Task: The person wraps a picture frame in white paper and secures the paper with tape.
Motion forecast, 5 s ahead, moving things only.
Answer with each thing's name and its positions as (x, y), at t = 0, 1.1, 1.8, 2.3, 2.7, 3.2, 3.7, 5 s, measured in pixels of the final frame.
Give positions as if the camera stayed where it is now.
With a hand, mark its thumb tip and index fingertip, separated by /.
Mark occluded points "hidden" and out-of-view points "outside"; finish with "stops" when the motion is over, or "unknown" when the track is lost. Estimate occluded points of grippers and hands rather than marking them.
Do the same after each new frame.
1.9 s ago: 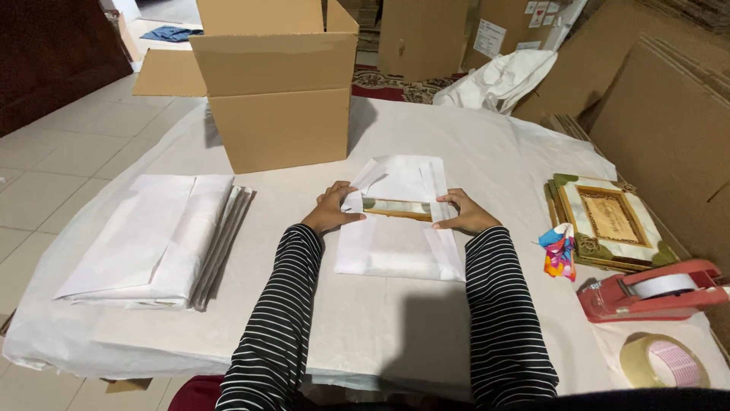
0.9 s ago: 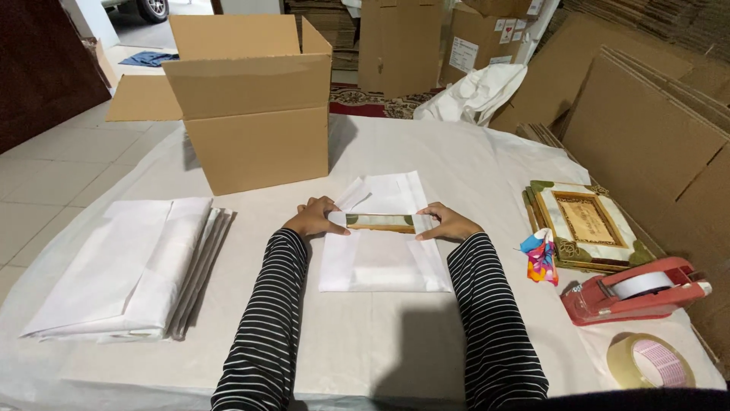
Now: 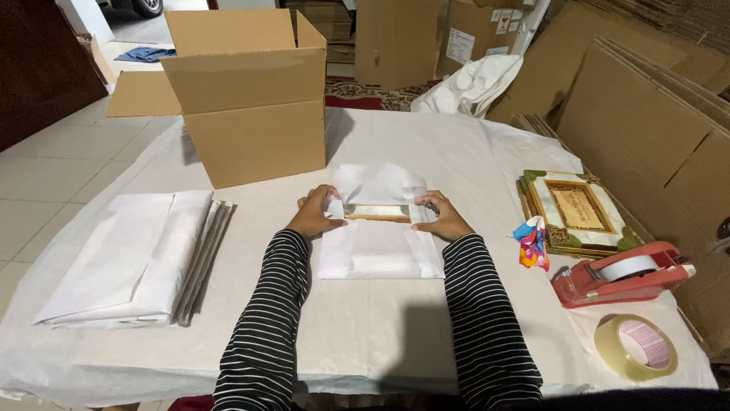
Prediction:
left hand: (346, 225)/(339, 196) (344, 223)/(342, 210) (337, 222)/(338, 208) (335, 223)/(338, 209) (334, 224)/(337, 216) (335, 222)/(336, 221) (333, 226)/(335, 223) (334, 232)/(341, 227)
right hand: (412, 231)/(415, 203) (416, 227)/(417, 217) (418, 227)/(418, 222) (418, 227)/(418, 223) (420, 229)/(419, 225) stops

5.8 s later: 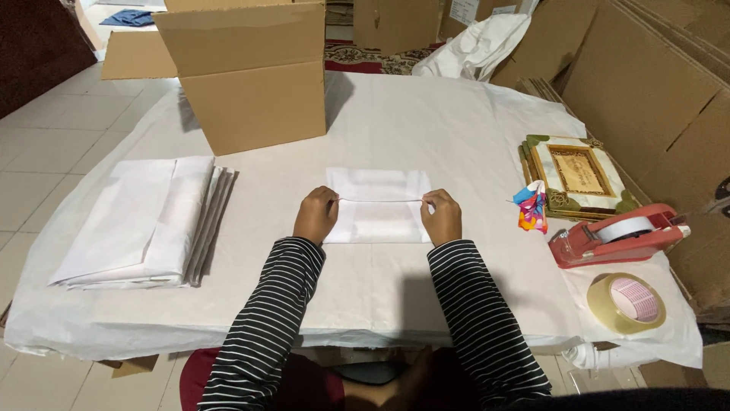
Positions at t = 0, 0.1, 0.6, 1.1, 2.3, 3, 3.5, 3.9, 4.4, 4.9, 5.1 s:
left hand: (334, 200)/(336, 201) (334, 200)/(337, 201) (340, 203)/(337, 207) (337, 201)/(332, 205) (355, 214)/(359, 201) stops
right hand: (425, 204)/(424, 202) (426, 203)/(424, 202) (425, 204)/(423, 204) (423, 201)/(424, 204) (520, 180)/(535, 177) (590, 230)/(618, 238) (601, 229)/(614, 236) (580, 229)/(591, 238) (569, 231)/(584, 245) (573, 227)/(572, 233) (576, 225)/(576, 226)

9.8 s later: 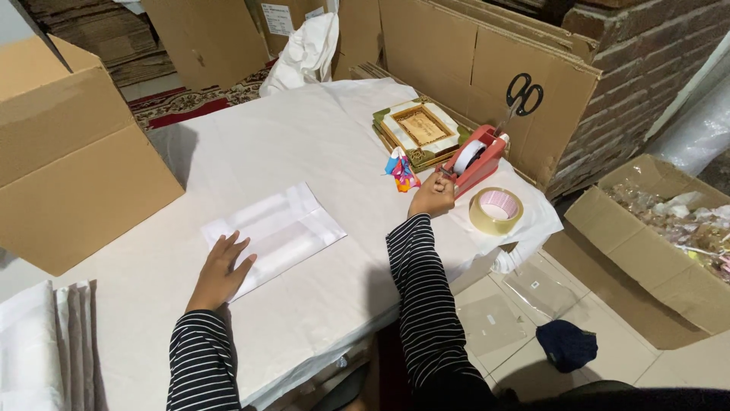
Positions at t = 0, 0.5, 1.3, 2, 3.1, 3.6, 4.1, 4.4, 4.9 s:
white wrapping paper: (275, 237) (273, 238) (274, 238) (272, 238) (266, 244) stops
piece of clear tape: hidden hidden (440, 172) (400, 171) (263, 238) (257, 242) (261, 239) stops
right hand: (440, 175)/(436, 182) (438, 175)/(435, 182) (437, 178)/(433, 184) (397, 169)/(395, 167) (268, 235)/(265, 244) (265, 241)/(264, 246) (273, 240)/(266, 234) (272, 238)/(268, 234) (271, 242)/(267, 240)

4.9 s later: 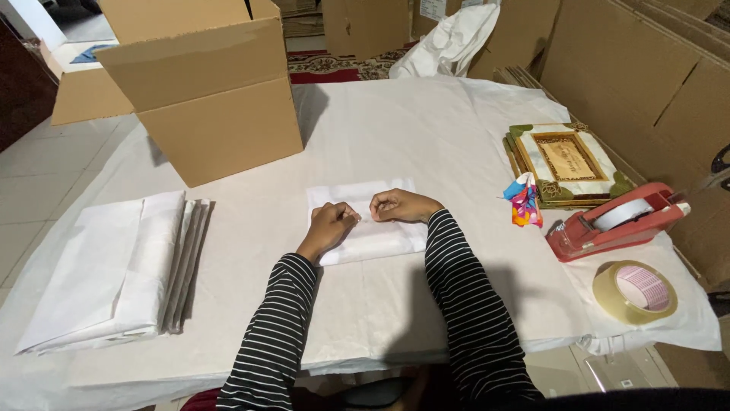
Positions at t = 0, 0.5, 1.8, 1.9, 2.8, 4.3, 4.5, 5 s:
left hand: (356, 217)/(357, 220) (357, 217)/(354, 220) (352, 224)/(348, 225) (351, 225)/(349, 222) (354, 223)/(349, 216) (334, 199)/(314, 189) stops
right hand: (373, 218)/(369, 215) (373, 212)/(369, 205) (374, 221)/(380, 211) (370, 220)/(393, 209) (382, 214)/(404, 208) (397, 193)/(432, 185) stops

